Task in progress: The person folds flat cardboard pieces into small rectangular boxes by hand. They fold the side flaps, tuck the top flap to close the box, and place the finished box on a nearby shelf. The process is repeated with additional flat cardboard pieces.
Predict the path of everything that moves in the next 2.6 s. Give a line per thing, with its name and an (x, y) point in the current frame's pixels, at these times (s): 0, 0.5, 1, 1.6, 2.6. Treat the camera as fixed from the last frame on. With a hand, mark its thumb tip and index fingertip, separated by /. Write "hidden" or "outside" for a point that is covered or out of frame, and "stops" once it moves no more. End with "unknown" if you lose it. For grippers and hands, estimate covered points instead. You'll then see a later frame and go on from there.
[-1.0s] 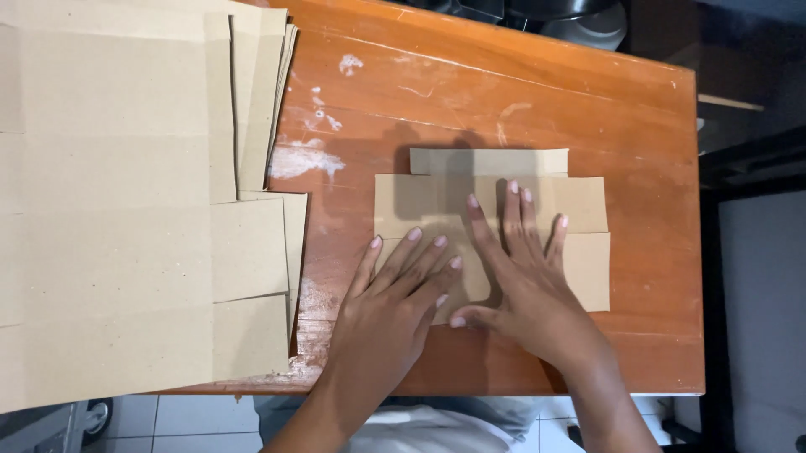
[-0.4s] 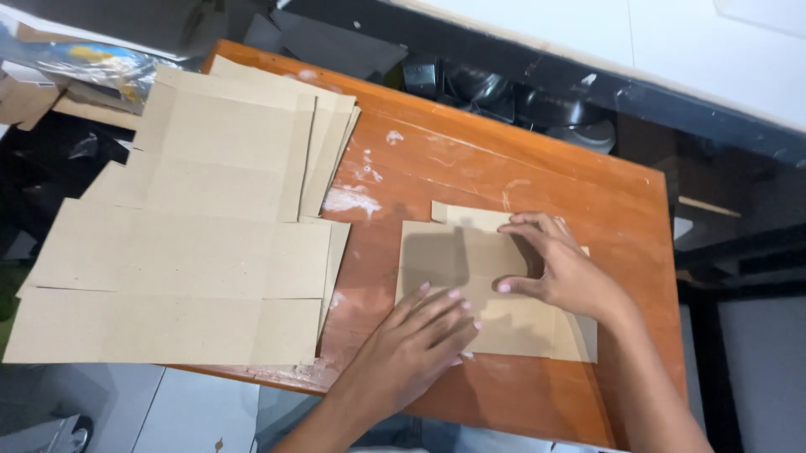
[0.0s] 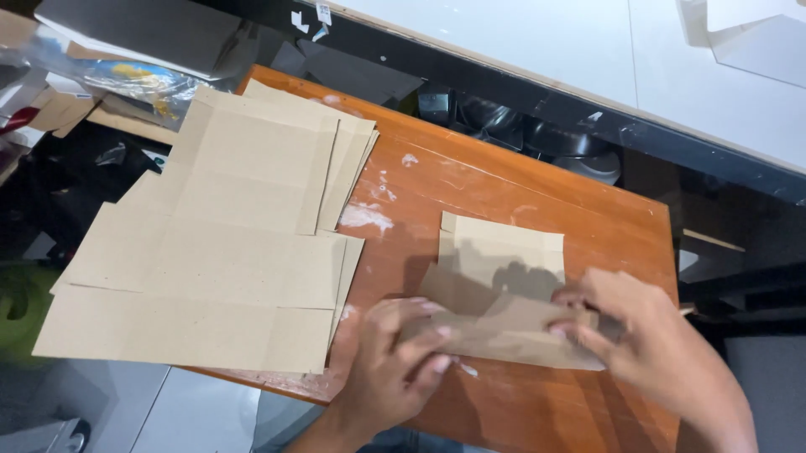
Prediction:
flat brown cardboard box blank: (501, 305) (490, 344) (503, 315) (495, 307) (508, 309)
left hand: (442, 357)/(447, 331) (465, 250)/(490, 203) (481, 235)/(483, 194) (466, 198)/(479, 187) (454, 208)/(490, 188)
right hand: (556, 330)/(561, 315) (462, 451)/(455, 412) (510, 401)/(498, 351) (530, 201)/(521, 194) (557, 220)/(540, 216)

